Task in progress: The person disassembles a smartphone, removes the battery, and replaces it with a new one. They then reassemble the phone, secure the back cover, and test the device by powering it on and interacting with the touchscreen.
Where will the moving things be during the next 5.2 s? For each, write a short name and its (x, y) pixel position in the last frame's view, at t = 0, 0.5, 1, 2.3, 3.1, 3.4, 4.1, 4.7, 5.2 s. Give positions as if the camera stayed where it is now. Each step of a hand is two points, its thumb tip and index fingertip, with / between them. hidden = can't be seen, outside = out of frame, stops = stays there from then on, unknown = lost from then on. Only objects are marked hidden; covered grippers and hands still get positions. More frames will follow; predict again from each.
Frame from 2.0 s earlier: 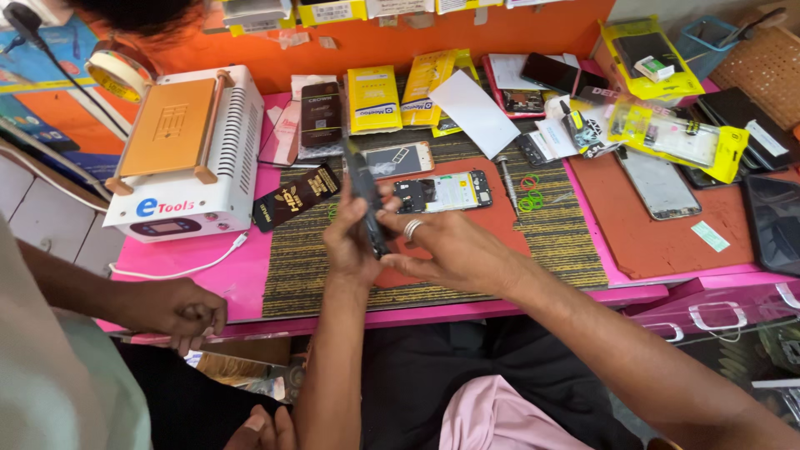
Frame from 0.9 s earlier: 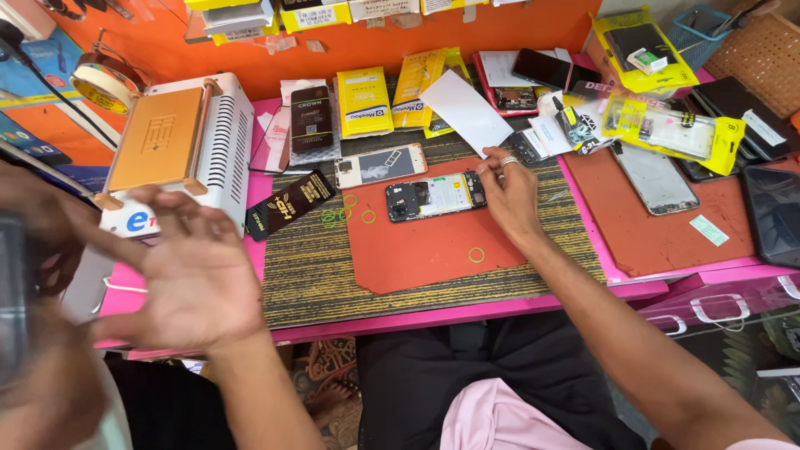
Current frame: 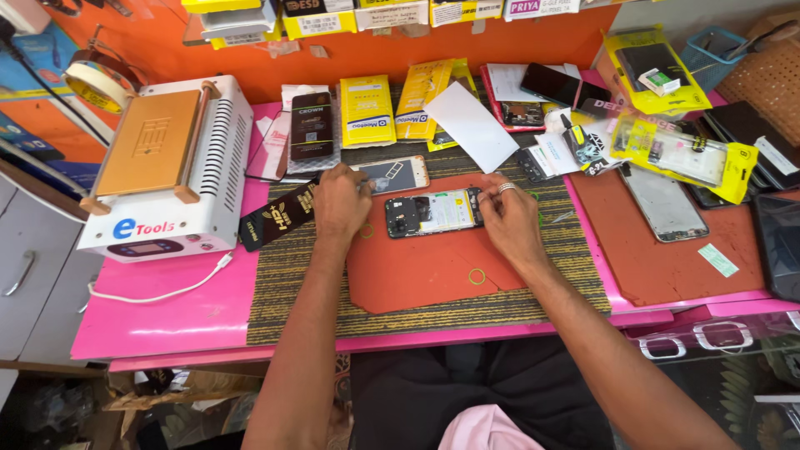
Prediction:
small translucent plastic pouch: hidden hidden hidden (359, 168) (412, 183) (417, 171) (408, 186) (416, 180) (419, 186)
left hand: (370, 185)/(364, 177) (373, 191)/(371, 183) (367, 183)/(368, 183) (351, 165)/(356, 171) (405, 175)/(409, 176) (408, 180)/(412, 182) (405, 181)/(410, 181) (407, 183)/(410, 181) (416, 190)/(418, 186)
right hand: (483, 195)/(484, 179) (483, 197)/(485, 180) (479, 198)/(480, 183) (481, 198)/(480, 185) (436, 174)/(440, 168) (427, 188)/(430, 178) (455, 172)/(455, 168) (438, 178)/(432, 170) (427, 186)/(428, 179)

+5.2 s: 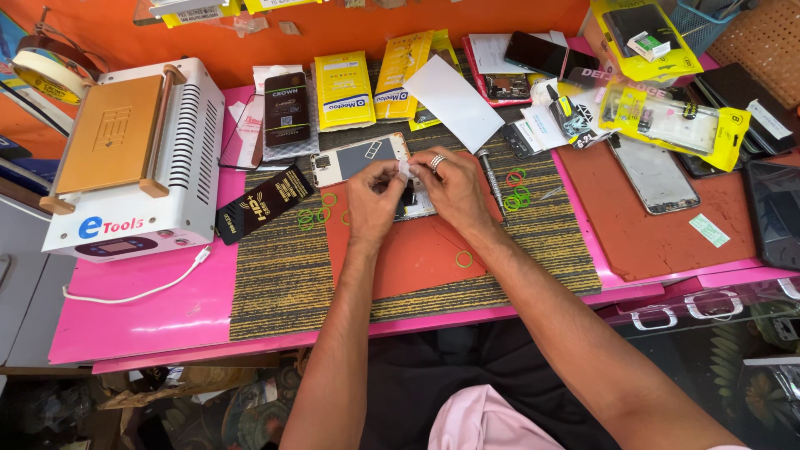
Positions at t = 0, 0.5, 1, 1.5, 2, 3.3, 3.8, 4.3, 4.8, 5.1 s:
small translucent plastic pouch: (404, 169) (409, 168) (404, 162) (421, 150) hidden hidden hidden hidden hidden hidden
left hand: (401, 173)/(403, 168) (396, 171)/(395, 165) (396, 174)/(402, 160) (399, 183)/(405, 162) (399, 173)/(395, 159) (339, 186)/(348, 177) stops
right hand: (412, 168)/(413, 161) (424, 157)/(425, 161) (416, 166)/(416, 169) (431, 160)/(432, 162) (550, 145)/(543, 145) (523, 155)/(524, 156) stops

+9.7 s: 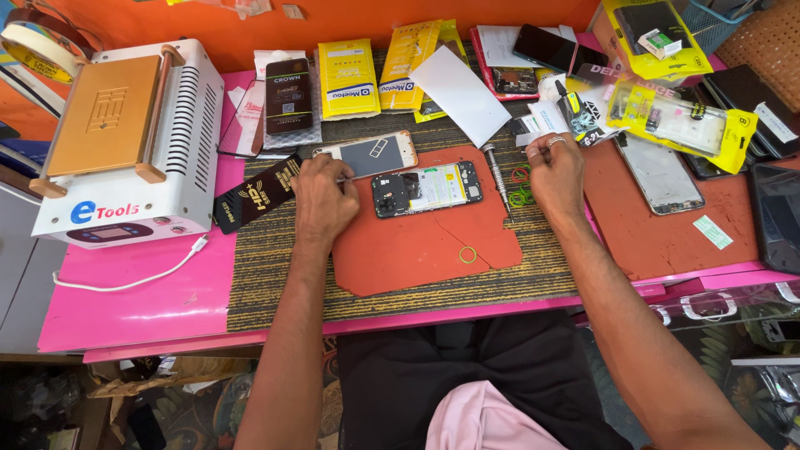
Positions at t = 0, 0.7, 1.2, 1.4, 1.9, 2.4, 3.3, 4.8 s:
white and gold phone back cover: (366, 156) (366, 157) (365, 157) (365, 157) (365, 157) (365, 156) (354, 162) (348, 170)
small translucent plastic pouch: hidden hidden hidden hidden hidden hidden (378, 191) (303, 145)
left hand: (342, 185)/(348, 174) (340, 186)/(348, 181) (341, 188)/(347, 176) (342, 190)/(348, 177) (342, 186)/(347, 181) (337, 185)/(352, 178) (364, 186)/(366, 176) (331, 192)/(282, 136)
right hand: (530, 150)/(534, 152) (530, 150)/(533, 152) (531, 152)/(533, 154) (530, 151)/(533, 153) (530, 150)/(533, 152) (530, 149)/(533, 151) (389, 179)/(388, 182) (369, 184)/(362, 185)

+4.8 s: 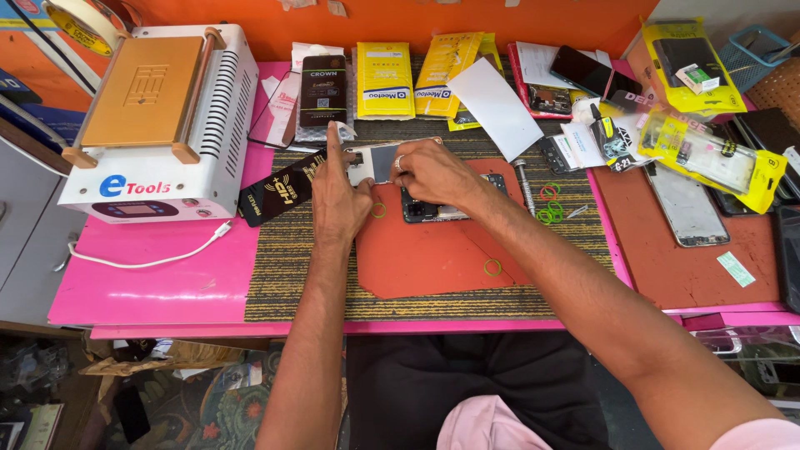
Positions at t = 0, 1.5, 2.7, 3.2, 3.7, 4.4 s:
white and gold phone back cover: (385, 162) (388, 160) (388, 163) (388, 161) (400, 156) (404, 155)
small translucent plastic pouch: (345, 132) (350, 126) (349, 130) (351, 131) (348, 123) (420, 242)
left hand: (364, 183)/(326, 122) (369, 181)/(333, 118) (368, 184)/(334, 123) (367, 182)/(334, 120) (367, 169)/(332, 113) (407, 233)/(406, 230)
right hand: (405, 179)/(397, 179) (401, 170)/(395, 168) (407, 177)/(397, 178) (407, 173)/(396, 174) (481, 144)/(478, 139) (477, 156)/(478, 159)

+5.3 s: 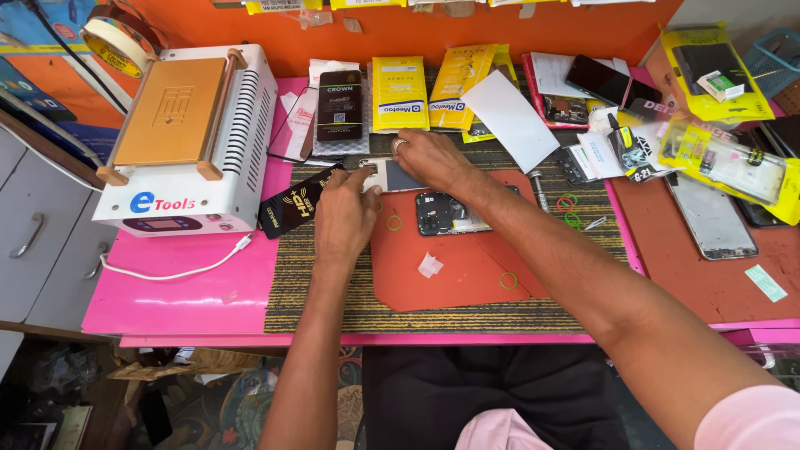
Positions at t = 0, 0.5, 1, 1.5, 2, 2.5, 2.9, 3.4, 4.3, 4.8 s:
opened smartphone with exposed battery: (464, 212) (464, 212) (464, 212) (464, 212) (462, 208) (472, 221) (470, 256) (491, 225) (508, 229) (496, 237)
SIM card tray: hidden hidden hidden (428, 172) (495, 152) stops
left hand: (376, 190)/(368, 176) (366, 193)/(369, 186) (362, 192)/(365, 186) (363, 193)/(364, 187) (365, 191)/(366, 185) (421, 192)/(405, 161) (480, 260)/(488, 251) (499, 230)/(507, 226) (504, 241)/(508, 237) (495, 248)/(496, 248)
right hand: (395, 156)/(402, 152) (394, 150)/(396, 149) (409, 146)/(401, 147) (439, 171)/(440, 169) (487, 205)/(488, 165) (499, 253)/(490, 188) (516, 261)/(497, 204) (507, 211)/(516, 206) (539, 168)/(537, 157) (561, 143)/(559, 135)

